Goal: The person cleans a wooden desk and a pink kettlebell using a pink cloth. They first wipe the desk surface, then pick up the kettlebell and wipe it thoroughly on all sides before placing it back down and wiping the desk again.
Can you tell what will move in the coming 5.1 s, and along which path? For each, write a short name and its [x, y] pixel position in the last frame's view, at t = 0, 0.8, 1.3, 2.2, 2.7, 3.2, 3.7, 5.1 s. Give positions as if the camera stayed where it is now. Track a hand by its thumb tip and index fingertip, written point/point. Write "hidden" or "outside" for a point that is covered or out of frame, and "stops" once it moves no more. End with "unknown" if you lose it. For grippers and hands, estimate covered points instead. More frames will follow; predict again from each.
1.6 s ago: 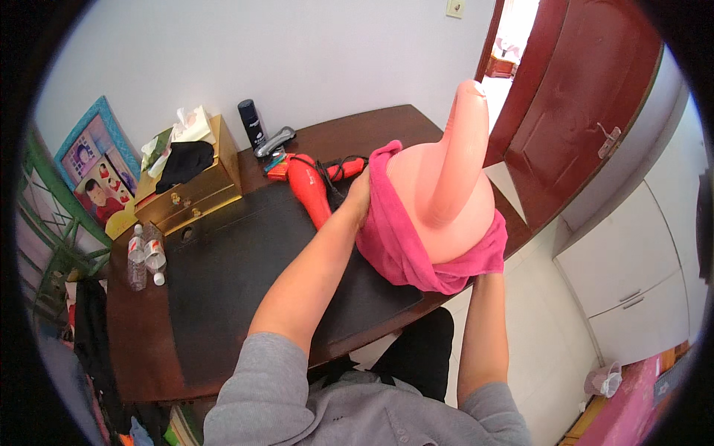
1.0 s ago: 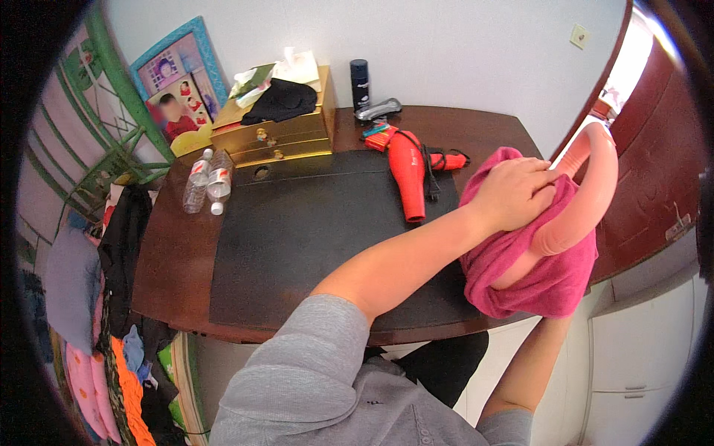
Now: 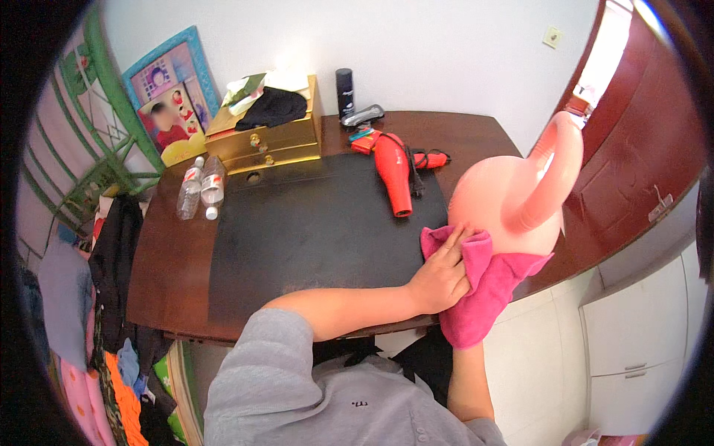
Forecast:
pink kettlebell: [513, 203] [497, 205] [435, 196] [386, 262] [386, 285] [416, 247] [441, 262] [515, 216]
pink cloth: [480, 284] [478, 286] [513, 282] [520, 295] [508, 305] [514, 281] [527, 281] [606, 176]
left hand: [471, 275]/[484, 240] [455, 184]/[456, 170] [422, 279]/[424, 267] [423, 291]/[423, 283] [420, 309]/[417, 303] [436, 290]/[429, 282] [448, 281]/[438, 275] [571, 220]/[571, 205]
right hand: [462, 270]/[485, 249] [534, 239]/[538, 221] [518, 263]/[526, 252] [513, 271]/[522, 253] [517, 274]/[526, 256] [517, 270]/[523, 246] [549, 261]/[524, 266] [623, 133]/[614, 133]

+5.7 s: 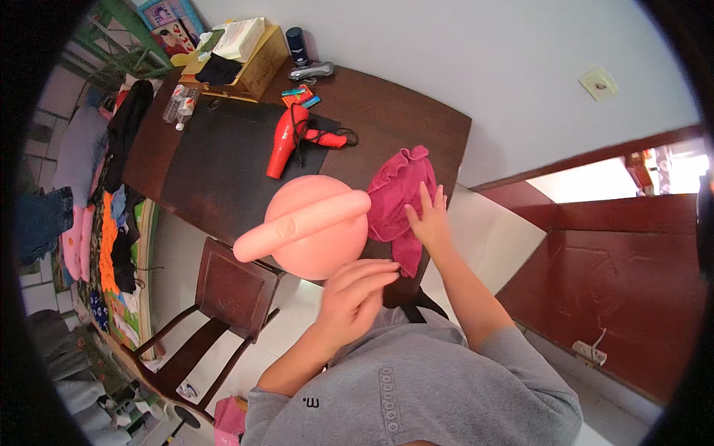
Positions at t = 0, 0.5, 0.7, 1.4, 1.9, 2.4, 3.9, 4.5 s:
pink kettlebell: [314, 226] [314, 226] [314, 226] [318, 215] [377, 174] [428, 118] [444, 103] [444, 103]
pink cloth: [399, 201] [390, 136] [362, 109] [413, 189] [405, 265] [436, 220] [315, 266] [399, 187]
left hand: [379, 287]/[393, 273] [294, 254]/[290, 250] [281, 301]/[300, 300] [270, 233]/[287, 230] [374, 148]/[382, 157] [463, 75]/[464, 84] [334, 280]/[316, 267] [365, 285]/[352, 270]
right hand: [409, 207]/[423, 183] [376, 135]/[380, 118] [349, 114]/[347, 98] [411, 197]/[407, 183] [395, 257]/[393, 241] [429, 187]/[436, 177] [343, 294]/[328, 282] [392, 225]/[394, 205]

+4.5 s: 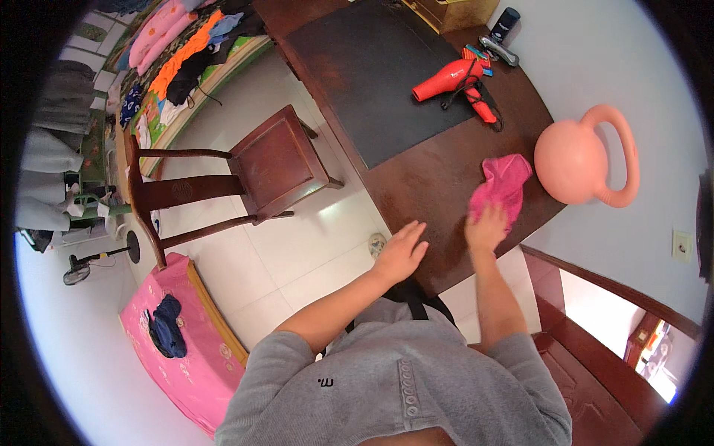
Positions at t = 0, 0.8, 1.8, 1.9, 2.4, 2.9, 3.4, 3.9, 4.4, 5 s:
pink cloth: [500, 192] [442, 251] [349, 101] [340, 82] [305, 25] [304, 1] [288, 9] [323, 48] [335, 47] [270, 131]
left hand: [424, 245]/[421, 223] [425, 245]/[436, 228] [334, 116]/[335, 103] [325, 98]/[322, 87] [299, 49]/[278, 53] [285, 29]/[275, 44] [280, 36]/[282, 54] [280, 28]/[288, 40] [297, 74]/[301, 83] [273, 180]/[273, 186]
right hand: [470, 217]/[484, 202] [450, 246]/[450, 228] [346, 132]/[350, 102] [335, 110]/[337, 83] [295, 30]/[302, 15] [293, 1]/outside [288, 13]/[288, 6] [326, 56]/[327, 47] [336, 53]/[341, 44] [279, 142]/[275, 129]

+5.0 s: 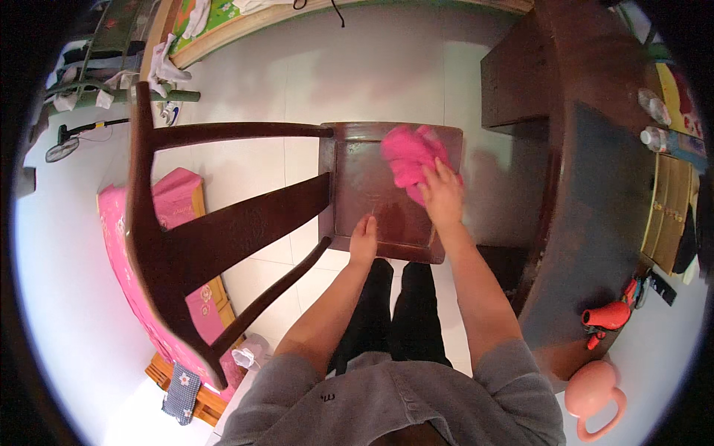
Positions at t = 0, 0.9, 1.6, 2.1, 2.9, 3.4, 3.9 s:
pink cloth: [415, 159] [364, 208] [398, 241] [357, 194] [380, 316] [314, 360] [355, 418]
dark wooden chair: [329, 195] [329, 195] [329, 195] [329, 195] [329, 206] [349, 214] [383, 240]
left hand: [375, 219]/[366, 214] [360, 261]/[350, 232] [356, 262]/[348, 233] [355, 257]/[348, 231] [188, 313]/[191, 264] [232, 335]/[222, 273] [334, 380]/[315, 347]
right hand: [418, 188]/[424, 164] [369, 226]/[358, 220] [412, 253]/[402, 243] [353, 213]/[343, 196] [359, 328]/[351, 294] [289, 386]/[284, 334] [321, 435]/[348, 367]

